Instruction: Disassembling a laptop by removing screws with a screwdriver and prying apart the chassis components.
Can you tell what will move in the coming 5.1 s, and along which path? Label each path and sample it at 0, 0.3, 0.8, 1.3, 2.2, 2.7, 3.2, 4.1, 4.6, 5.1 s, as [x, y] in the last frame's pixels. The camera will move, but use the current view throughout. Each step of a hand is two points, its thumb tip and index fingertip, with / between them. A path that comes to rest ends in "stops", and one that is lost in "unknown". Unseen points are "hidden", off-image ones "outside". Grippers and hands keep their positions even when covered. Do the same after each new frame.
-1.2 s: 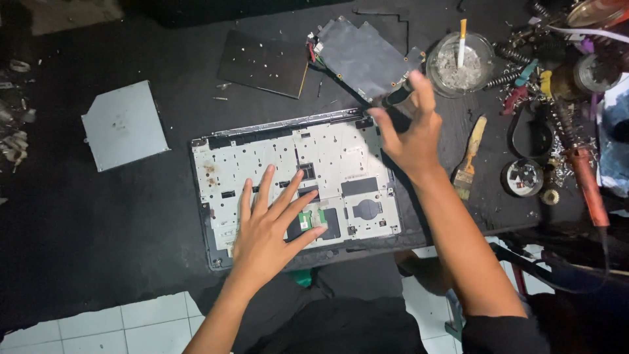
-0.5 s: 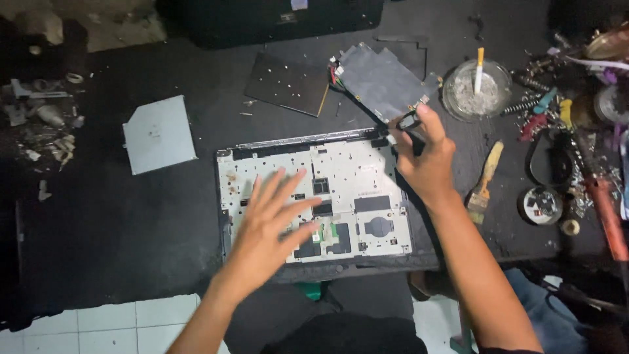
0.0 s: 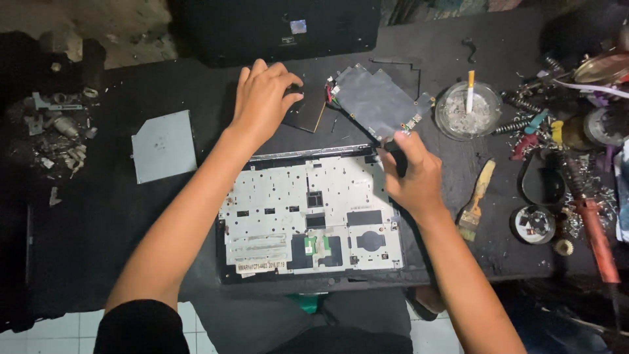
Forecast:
black and white screwdriver: [393, 147] [390, 145] [422, 142] outside outside [261, 214] [219, 144] [205, 157] [208, 158] [201, 156]
tiny screw: hidden hidden hidden [278, 317] [260, 317] [203, 234] hidden hidden hidden hidden
left hand: [299, 95]/[299, 83] [302, 91]/[300, 91] [315, 174]/[323, 172] [262, 312]/[278, 310] [252, 320]/[262, 313] [232, 265]/[233, 240] [250, 227]/[245, 211] [248, 228]/[245, 210] [253, 229]/[246, 209] [254, 230]/[249, 208]
right hand: [387, 151]/[400, 137] [394, 149]/[393, 139] [401, 144]/[448, 132] outside/[303, 320] outside/[283, 325] [252, 208]/[285, 211] [227, 155]/[219, 125] [215, 167]/[193, 139] [210, 173]/[199, 142] [202, 169]/[186, 138]

